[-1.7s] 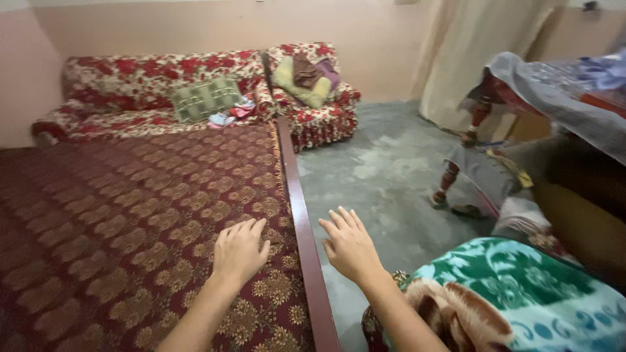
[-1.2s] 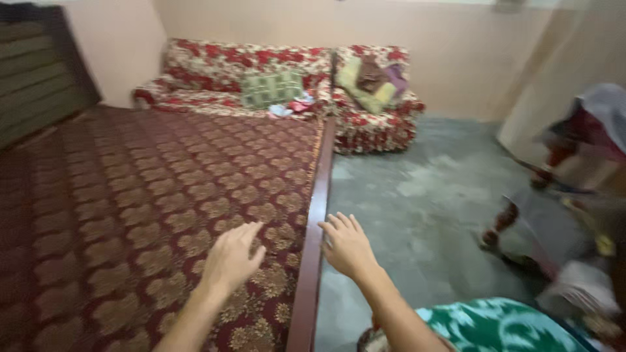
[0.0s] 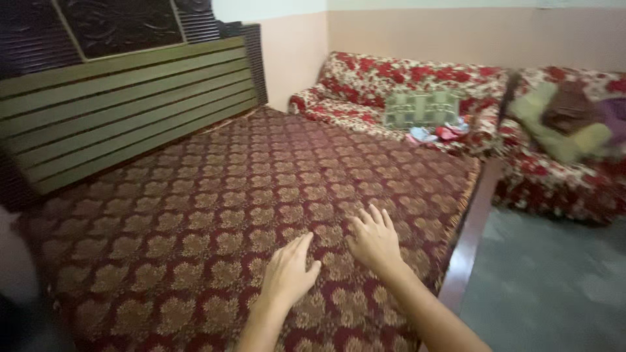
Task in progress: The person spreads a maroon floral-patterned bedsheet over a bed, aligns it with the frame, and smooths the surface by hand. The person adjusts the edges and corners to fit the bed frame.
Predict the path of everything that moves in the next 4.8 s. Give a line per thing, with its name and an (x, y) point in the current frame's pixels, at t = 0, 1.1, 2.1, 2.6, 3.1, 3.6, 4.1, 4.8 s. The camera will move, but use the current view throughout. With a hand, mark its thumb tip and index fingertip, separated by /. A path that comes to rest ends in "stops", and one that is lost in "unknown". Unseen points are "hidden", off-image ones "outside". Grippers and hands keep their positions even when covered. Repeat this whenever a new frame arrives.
maroon floral bedsheet: (249, 215) (249, 215) (249, 215) (249, 215) (306, 216) (315, 226) (326, 231) (321, 239)
left hand: (315, 263)/(305, 235) (328, 248)/(318, 223) (340, 228)/(332, 210) (372, 273)/(367, 254) (387, 297)/(390, 288) (400, 292)/(404, 279) (402, 298)/(410, 279) (404, 305)/(404, 300)
right hand: (350, 236)/(350, 217) (398, 231)/(400, 218) (387, 218)/(391, 210) (404, 242)/(406, 234) (400, 251)/(404, 242) (409, 247)/(418, 244) (414, 261)/(422, 254) (411, 270)/(413, 255)

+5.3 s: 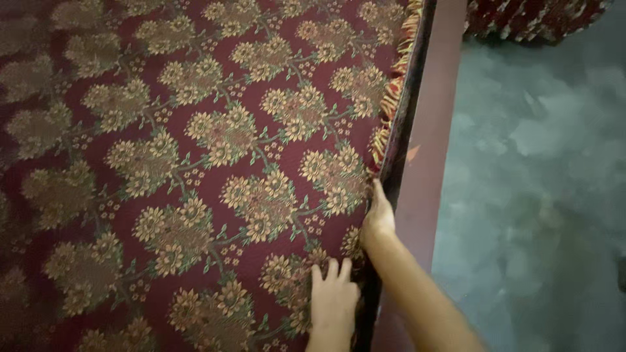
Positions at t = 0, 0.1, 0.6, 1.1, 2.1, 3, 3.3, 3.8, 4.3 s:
maroon floral bedsheet: (191, 171) (191, 168) (184, 171) (176, 179) (180, 170) (180, 167) (179, 165) (180, 158) (180, 158)
left hand: (351, 298)/(348, 289) (343, 311)/(345, 298) (348, 306)/(346, 281) (362, 295)/(357, 291) (349, 302)/(340, 303) (317, 255)/(337, 230) (327, 260)/(341, 239) (323, 269)/(326, 258) (329, 265)/(330, 256)
right hand: (362, 233)/(365, 203) (358, 239)/(361, 210) (360, 249)/(365, 232) (363, 250)/(365, 245) (333, 279)/(335, 257) (330, 182)/(347, 175) (345, 182)/(356, 172) (344, 196)/(354, 182) (339, 194)/(345, 186)

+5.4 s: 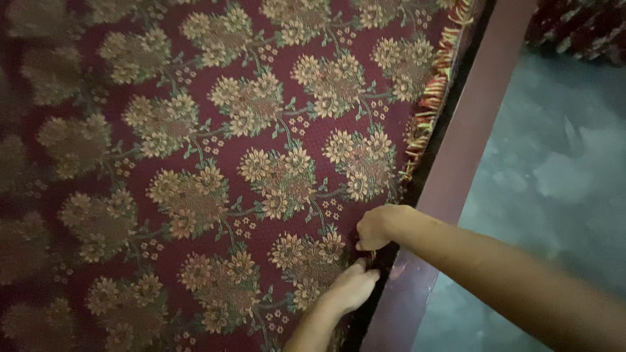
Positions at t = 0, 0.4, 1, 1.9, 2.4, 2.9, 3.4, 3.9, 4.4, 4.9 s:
maroon floral bedsheet: (205, 171) (206, 175) (218, 172) (214, 136) (211, 104) (236, 78) (247, 116) (247, 119) (251, 114) (245, 79)
left hand: (374, 273)/(368, 268) (370, 243)/(357, 242) (400, 208)/(388, 198) (407, 189)/(371, 198) (396, 188)/(366, 206) (392, 221)/(357, 220) (420, 206)/(404, 199) (404, 200)/(394, 202) (419, 180)/(406, 189) (401, 140)/(407, 113)
right hand: (362, 248)/(373, 242) (367, 243)/(363, 225) (398, 176)/(415, 163) (382, 187)/(396, 171) (379, 179)/(384, 175) (374, 192)/(390, 194) (420, 169)/(424, 161) (413, 176)/(428, 166) (410, 170)/(424, 155) (419, 102)/(423, 75)

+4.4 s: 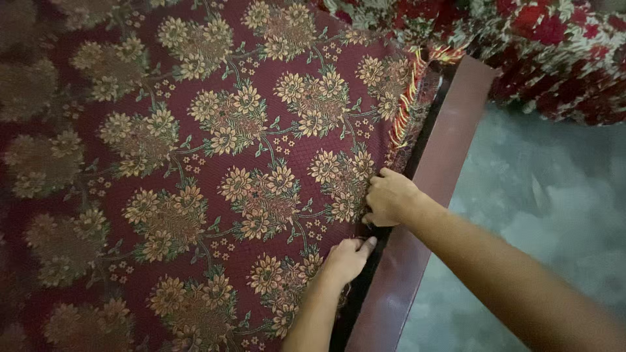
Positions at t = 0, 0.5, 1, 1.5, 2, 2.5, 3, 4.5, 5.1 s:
maroon floral bedsheet: (196, 171) (181, 142) (183, 129) (194, 120) (218, 109) (217, 109) (217, 95) (179, 71) (194, 84)
left hand: (374, 238)/(365, 243) (352, 197)/(358, 169) (351, 218)/(368, 169) (353, 198)/(356, 182) (359, 182)/(371, 161) (360, 173)/(374, 147) (363, 174)/(386, 140) (342, 127)/(356, 88) (358, 148)/(367, 112)
right hand: (366, 225)/(382, 206) (371, 156)/(373, 129) (374, 136)/(394, 118) (381, 144)/(387, 129) (384, 127)/(391, 118) (381, 134)/(397, 118) (385, 129)/(395, 116) (401, 65)/(410, 44) (372, 87)/(402, 76)

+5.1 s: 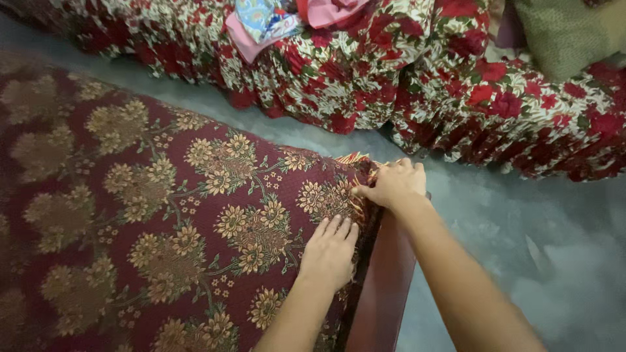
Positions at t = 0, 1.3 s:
maroon floral bedsheet: (171, 225) (190, 237)
left hand: (348, 265)/(353, 223) (355, 258)/(363, 236)
right hand: (355, 196)/(386, 179) (385, 208)/(391, 201)

